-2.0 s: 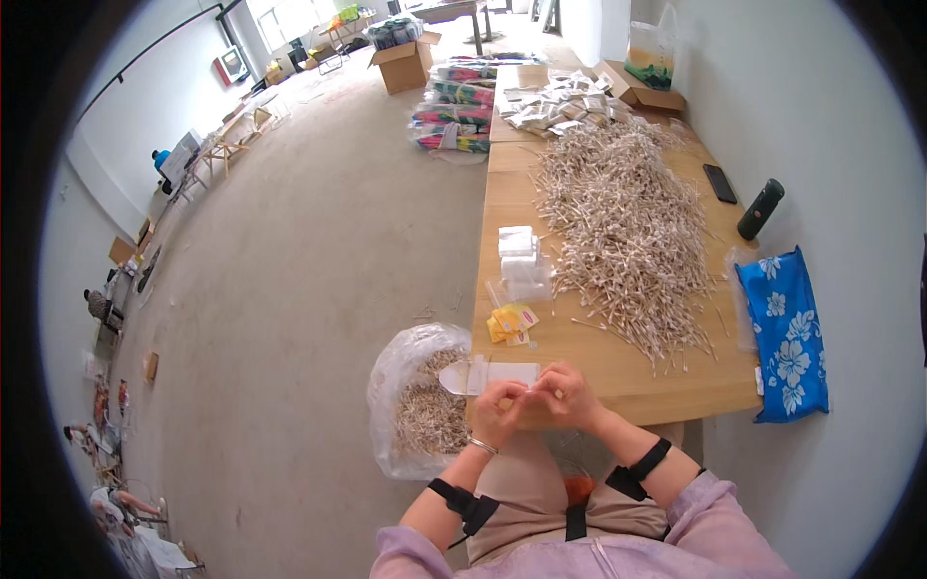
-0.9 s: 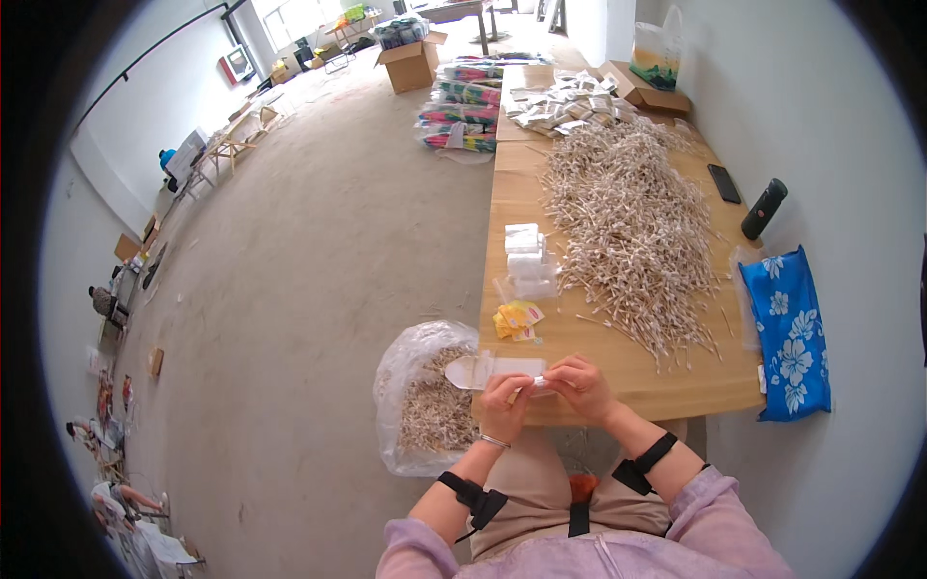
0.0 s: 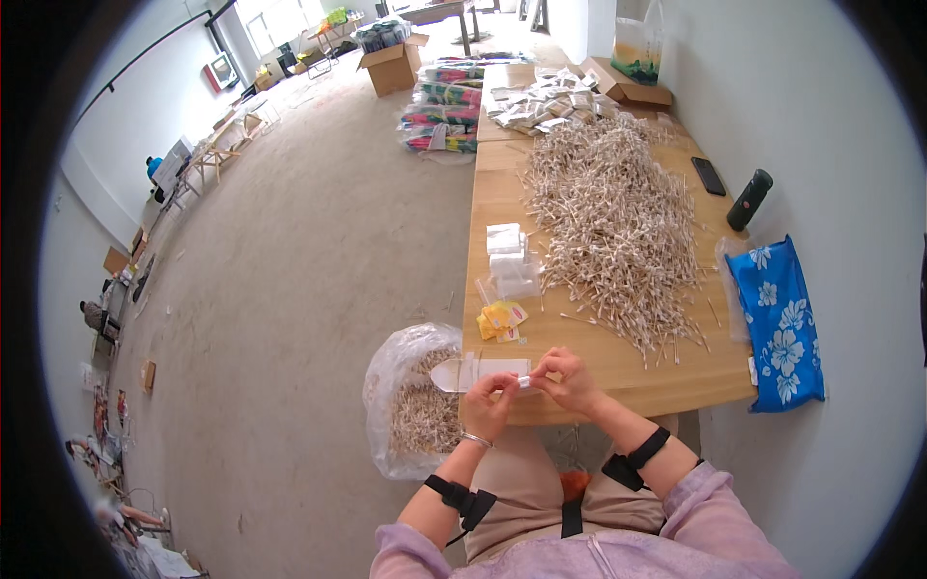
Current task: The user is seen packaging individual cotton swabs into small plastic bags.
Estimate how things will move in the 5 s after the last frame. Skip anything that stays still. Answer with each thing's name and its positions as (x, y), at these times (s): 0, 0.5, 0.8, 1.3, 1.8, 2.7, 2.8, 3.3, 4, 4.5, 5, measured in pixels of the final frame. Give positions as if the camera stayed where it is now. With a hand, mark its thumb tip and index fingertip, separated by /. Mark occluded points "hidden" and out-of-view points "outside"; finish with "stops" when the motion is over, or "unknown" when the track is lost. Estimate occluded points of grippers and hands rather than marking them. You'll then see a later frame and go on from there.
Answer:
small plastic bag filled with cotton swabs: (526, 394) (534, 393) (533, 400) (527, 399) (525, 397) (527, 412) (534, 437) (571, 115) hidden hidden hidden
small empty clear plastic bag: hidden hidden hidden hidden hidden hidden hidden hidden (516, 279) (483, 345) (450, 376)
left hand: (515, 384)/(513, 378) (525, 384)/(523, 379) (525, 386)/(525, 382) (519, 384)/(522, 381) (513, 391)/(516, 386) (515, 403)/(511, 399) (522, 419)/(519, 414) (516, 393)/(514, 392) (525, 400)/(522, 397) (481, 362)/(478, 352) (426, 369)/(428, 369)
right hand: (533, 382)/(534, 377) (529, 384)/(537, 381) (530, 385)/(534, 382) (528, 382)/(531, 386) (542, 388)/(533, 380) (534, 401)/(536, 398) (539, 416)/(543, 414) (620, 171)/(622, 172) (520, 276)/(528, 278) (491, 353)/(491, 347) (456, 376)/(453, 377)

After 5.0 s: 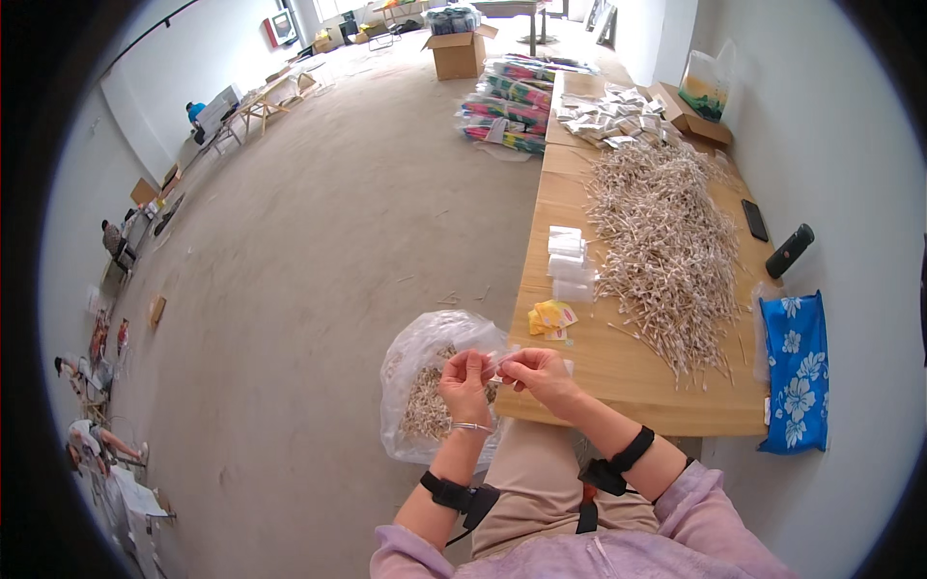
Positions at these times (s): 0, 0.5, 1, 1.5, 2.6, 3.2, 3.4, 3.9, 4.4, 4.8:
small empty clear plastic bag: (495, 363) (491, 372) (485, 363) (476, 365) (459, 359) (462, 367) (462, 358) (462, 355) (469, 362) (474, 364)
left hand: (473, 352)/(473, 353) (485, 370)/(482, 366) (476, 360)/(469, 360) (474, 358)/(468, 364) (472, 374)/(445, 352) (439, 351)/(447, 354) (460, 367)/(465, 370) (466, 366)/(470, 368) (491, 378)/(493, 382) (468, 365)/(465, 367)
right hand: (503, 364)/(499, 365) (489, 357)/(496, 364) (491, 367)/(501, 370) (487, 374)/(496, 372) (486, 366)/(490, 366) (489, 367)/(493, 364) (483, 350)/(489, 348) (488, 352)/(488, 350) (495, 350)/(496, 351) (504, 352)/(505, 353)

